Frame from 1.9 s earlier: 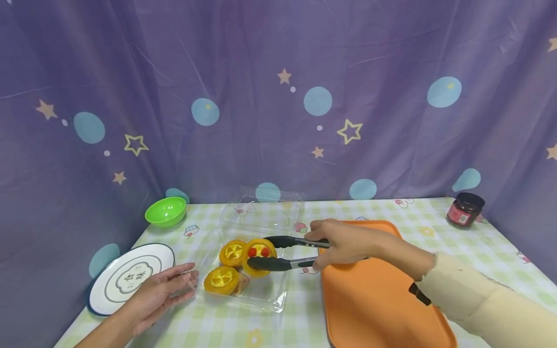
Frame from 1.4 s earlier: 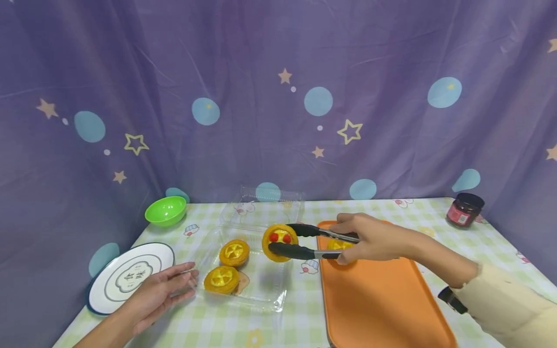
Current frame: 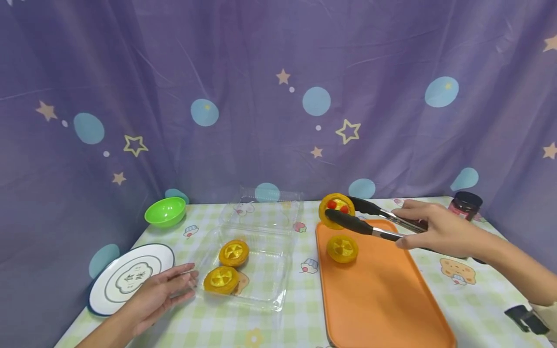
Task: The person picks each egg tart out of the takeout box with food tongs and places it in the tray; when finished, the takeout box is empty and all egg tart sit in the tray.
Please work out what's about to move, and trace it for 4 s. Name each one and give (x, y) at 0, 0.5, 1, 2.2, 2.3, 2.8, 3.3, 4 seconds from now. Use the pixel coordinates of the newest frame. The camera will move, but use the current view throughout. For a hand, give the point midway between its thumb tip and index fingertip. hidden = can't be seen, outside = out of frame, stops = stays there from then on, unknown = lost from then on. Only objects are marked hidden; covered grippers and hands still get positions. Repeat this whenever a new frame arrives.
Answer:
black-tipped metal food tongs: (388, 226) (414, 230) (428, 243) (422, 256) (422, 256) (408, 240) (390, 233) (354, 233)
egg tart with red berries: (337, 210) (362, 214) (378, 230) (381, 248) stops
right hand: (388, 228) (413, 231) (426, 246) (420, 258) (420, 256) (407, 243) (388, 236) (351, 235)

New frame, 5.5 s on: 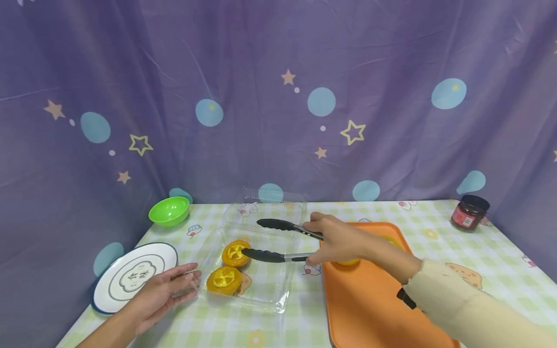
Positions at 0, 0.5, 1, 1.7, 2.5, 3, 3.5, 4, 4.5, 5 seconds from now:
black-tipped metal food tongs: (299, 244) (285, 245) (278, 248) (274, 253) (268, 253) (266, 253) (265, 243) (282, 239) (299, 241) (321, 240)
plain yellow egg tart: (237, 254) (237, 254) (237, 254) (237, 254) (234, 254) (233, 251) (227, 237) (239, 232) (253, 231) (271, 227)
right hand: (297, 244) (282, 246) (276, 249) (278, 257) (270, 259) (270, 259) (264, 249) (280, 240) (298, 241) (320, 242)

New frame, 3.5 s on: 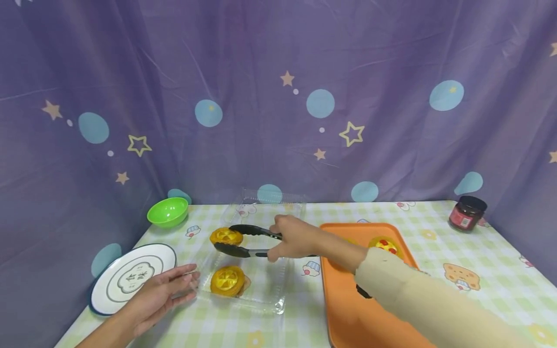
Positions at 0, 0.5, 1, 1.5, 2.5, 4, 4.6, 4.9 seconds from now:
black-tipped metal food tongs: (264, 244) (281, 240) (298, 241) (320, 240) (367, 261) (402, 296) (401, 287) (391, 279)
plain yellow egg tart: (226, 238) (238, 232) (252, 232) (270, 228) (313, 243) (347, 287) (344, 291) (344, 291)
right hand: (263, 249) (279, 240) (297, 241) (319, 242) (366, 262) (403, 300) (403, 289) (391, 280)

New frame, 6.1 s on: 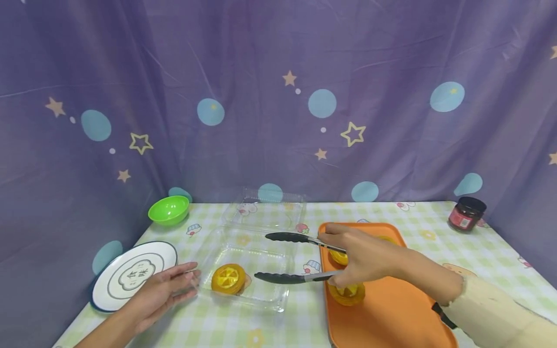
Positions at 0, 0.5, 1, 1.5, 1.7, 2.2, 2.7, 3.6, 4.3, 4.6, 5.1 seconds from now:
black-tipped metal food tongs: (318, 259) (303, 261) (284, 258) (272, 263) (269, 265) (268, 275) (267, 277) (280, 260) (305, 248) (322, 247) (350, 252)
plain yellow egg tart: (228, 278) (228, 278) (228, 278) (228, 278) (228, 277) (226, 280) (223, 281) (235, 259) (259, 242) (274, 240) (300, 241)
right hand: (318, 258) (303, 257) (282, 258) (274, 267) (270, 268) (268, 278) (266, 281) (280, 262) (305, 246) (321, 247) (350, 254)

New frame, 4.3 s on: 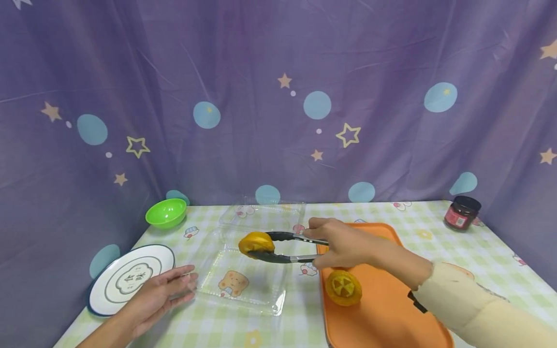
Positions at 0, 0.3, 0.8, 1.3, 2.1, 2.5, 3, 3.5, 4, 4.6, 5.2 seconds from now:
black-tipped metal food tongs: (301, 248) (318, 247) (346, 252) (381, 261) (428, 272) (441, 290) (443, 303) (446, 301) (451, 301) (450, 295) (450, 295)
plain yellow egg tart: (256, 244) (271, 242) (297, 242) (331, 247) (374, 251) (385, 272) (388, 286) (389, 281) (395, 281) (393, 275) (375, 285)
right hand: (301, 247) (317, 248) (346, 254) (379, 263) (432, 277) (443, 288) (447, 304) (450, 301) (458, 300) (456, 295) (456, 293)

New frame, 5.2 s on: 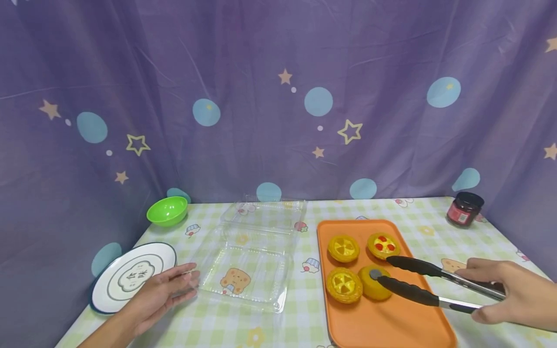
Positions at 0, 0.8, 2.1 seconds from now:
black-tipped metal food tongs: (453, 292) (449, 274) (463, 255)
right hand: (459, 290) (451, 280) (464, 254)

